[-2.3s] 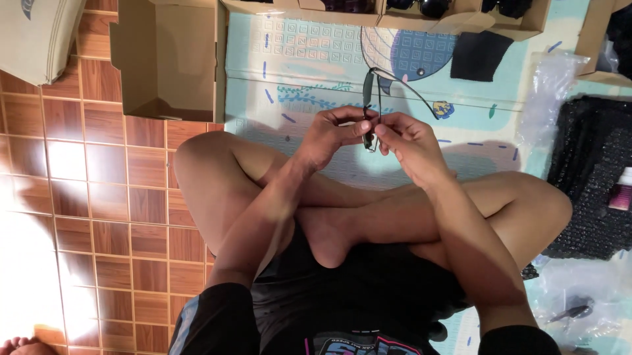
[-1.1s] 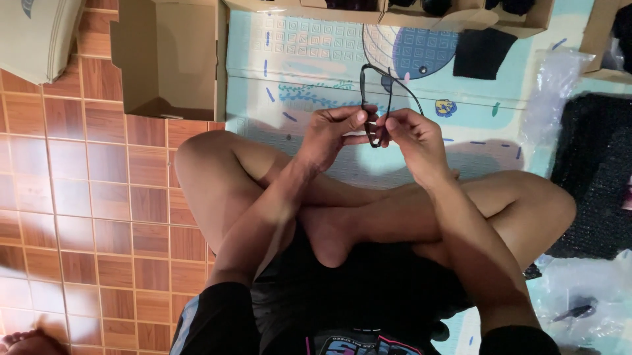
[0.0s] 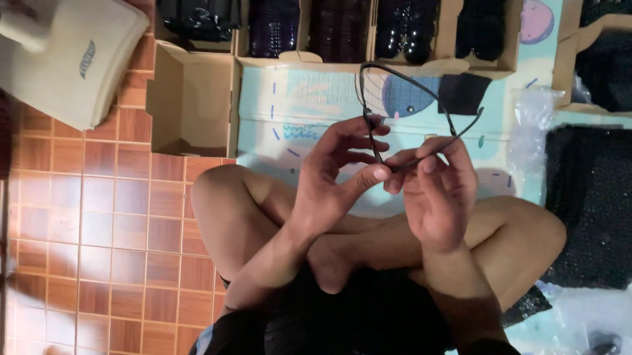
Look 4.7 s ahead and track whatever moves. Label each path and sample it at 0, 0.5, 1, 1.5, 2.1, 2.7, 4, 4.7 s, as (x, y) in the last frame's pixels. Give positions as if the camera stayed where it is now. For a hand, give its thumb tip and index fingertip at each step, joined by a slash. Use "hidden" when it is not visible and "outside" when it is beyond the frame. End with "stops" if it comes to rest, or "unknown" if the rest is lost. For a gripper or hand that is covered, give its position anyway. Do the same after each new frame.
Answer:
black sunglasses: (367, 115) (379, 138) (353, 133) (384, 149) (386, 169) stops
left hand: (385, 173)/(370, 130) (414, 216)/(405, 134) (397, 194)/(379, 136) (415, 213)/(413, 149) (403, 187)/(388, 148) (401, 186)/(398, 156) (396, 180)/(390, 151) (393, 177)/(387, 150)
right hand: (426, 164)/(421, 157) (417, 179)/(406, 179) (417, 194)/(415, 182) (427, 184)/(409, 187) (419, 169)/(428, 163) (428, 161)/(407, 167) (433, 151)/(409, 142) (418, 152)/(403, 153)

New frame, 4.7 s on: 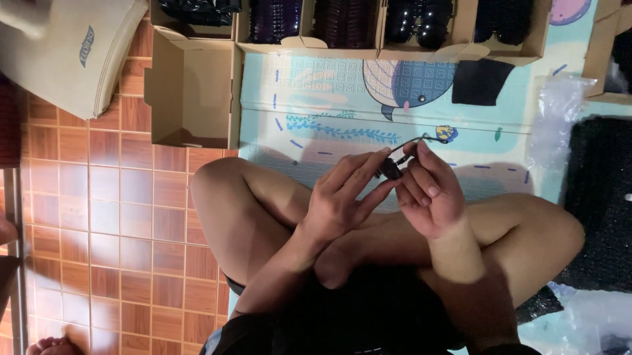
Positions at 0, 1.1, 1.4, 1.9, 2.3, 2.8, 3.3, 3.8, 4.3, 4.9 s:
black sunglasses: (390, 169) (390, 170) (376, 156) (364, 150) (366, 153) (363, 146) (358, 143) (347, 145) stops
left hand: (395, 179)/(388, 152) (394, 180)/(390, 153) (376, 158)/(370, 131) (354, 141)/(364, 129) (368, 157)/(377, 155) (357, 149)/(370, 150) (355, 144)/(369, 144) (345, 145)/(355, 143) stops
right hand: (425, 151)/(407, 152) (430, 150)/(410, 148) (452, 148)/(432, 144) (398, 161)/(387, 166) (384, 170)/(383, 172) (407, 149)/(401, 149) (410, 149)/(402, 146) (389, 176)/(398, 162) (386, 188)/(398, 164) (383, 188)/(402, 168)

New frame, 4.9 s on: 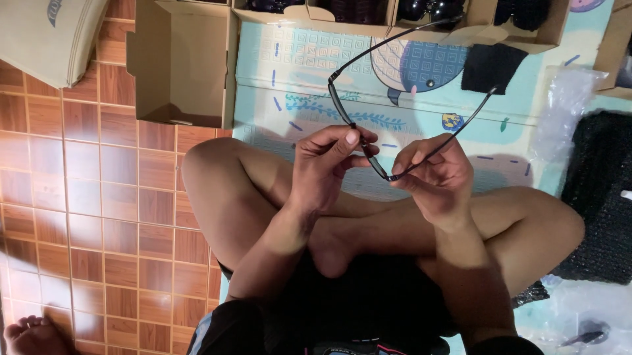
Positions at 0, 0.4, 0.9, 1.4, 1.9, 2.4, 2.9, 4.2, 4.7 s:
black sunglasses: (355, 129) (361, 131) (385, 161) (410, 142) (414, 136) (420, 151) (422, 150) (399, 146) (363, 150)
left hand: (355, 134)/(364, 133) (360, 132)/(371, 136) (387, 152)/(390, 144) (361, 141)/(368, 121) (355, 152)/(357, 131) (368, 176)/(365, 113) (363, 181)/(357, 157) (310, 110)/(316, 103) (372, 158)/(369, 136)
right hand: (392, 180)/(416, 160) (391, 181)/(413, 161) (390, 159)/(390, 153) (452, 142)/(457, 137) (413, 146)/(404, 132) (412, 163)/(411, 146) (410, 166)/(412, 149) (387, 149)/(391, 137) (360, 156)/(362, 148)

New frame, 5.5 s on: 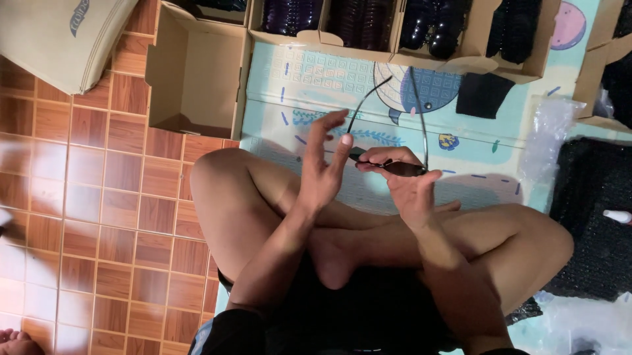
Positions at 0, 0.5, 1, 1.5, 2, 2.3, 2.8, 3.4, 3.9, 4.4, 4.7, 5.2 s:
black sunglasses: (381, 165) (366, 152) (379, 148) (373, 157) (367, 155) (364, 154) (375, 131) (371, 131) (376, 181) (424, 250) (446, 269) (458, 281)
left hand: (347, 137)/(344, 113) (341, 131)/(354, 118) (349, 143)/(362, 132) (370, 158)/(370, 167) (320, 127)/(338, 137) (319, 129)/(356, 104) (320, 118)/(362, 108) (350, 131)/(350, 103) (357, 187)/(357, 159) (402, 280)/(399, 216) (409, 291)/(408, 229) (436, 317)/(442, 235)
right hand: (443, 171)/(371, 158) (394, 153)/(393, 146) (430, 140)/(419, 136) (405, 149)/(402, 145) (410, 143)/(406, 142) (413, 147)/(403, 157) (423, 132)/(406, 140) (414, 133)/(398, 145) (419, 185)/(421, 179) (427, 256)/(459, 231) (495, 289)/(515, 237) (486, 308)/(504, 253)

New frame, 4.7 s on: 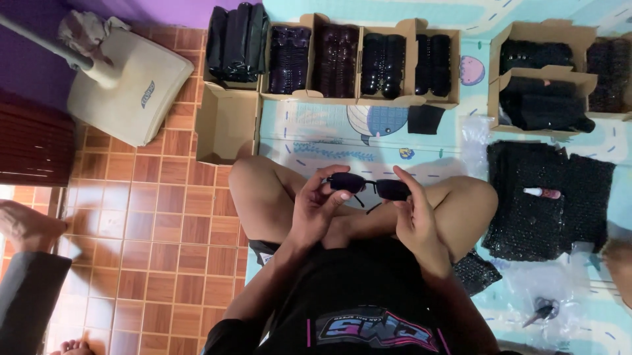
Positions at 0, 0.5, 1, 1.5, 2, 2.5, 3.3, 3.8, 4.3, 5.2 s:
black sunglasses: (370, 185) (378, 192) (391, 180) (385, 163) (381, 173) (391, 181) (392, 178) (378, 178) (384, 176) (362, 178)
left hand: (352, 193)/(348, 166) (361, 194)/(358, 162) (369, 183)/(370, 154) (368, 174)/(364, 149) (361, 184)/(356, 153) (373, 198)/(366, 166) (375, 191)/(370, 168) (372, 182)/(359, 160) (350, 164)/(358, 157) (358, 176)/(345, 152)
right hand: (400, 198)/(398, 167) (404, 216)/(405, 184) (419, 215)/(399, 177) (408, 173)/(417, 153) (403, 192)/(418, 168) (400, 190)/(419, 159) (428, 170)/(416, 167) (412, 186)/(403, 179) (408, 182)/(402, 175) (395, 197)/(386, 186)

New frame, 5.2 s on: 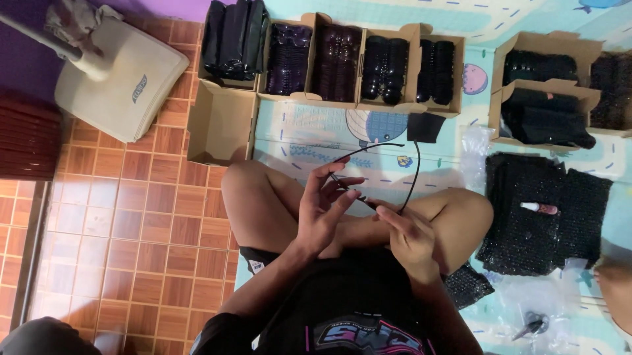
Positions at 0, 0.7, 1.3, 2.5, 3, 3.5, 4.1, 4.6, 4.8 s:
black sunglasses: (358, 196) (365, 197) (370, 194) (373, 172) (356, 177) (352, 185) (374, 171) (371, 189) (372, 192)
left hand: (354, 195)/(342, 168) (322, 174)/(315, 158) (340, 188)/(350, 163) (346, 188)/(359, 198) (347, 179)/(352, 158) (345, 187)/(345, 166) (374, 217)/(380, 199) (373, 194)/(368, 189) (375, 190)/(376, 186)
right hand: (392, 217)/(383, 205) (389, 209)/(392, 197) (380, 210)/(387, 180) (368, 197)/(376, 187) (372, 198)/(369, 182) (366, 200)/(362, 185) (387, 186)/(382, 183) (385, 204)/(383, 188) (387, 215)/(394, 199)

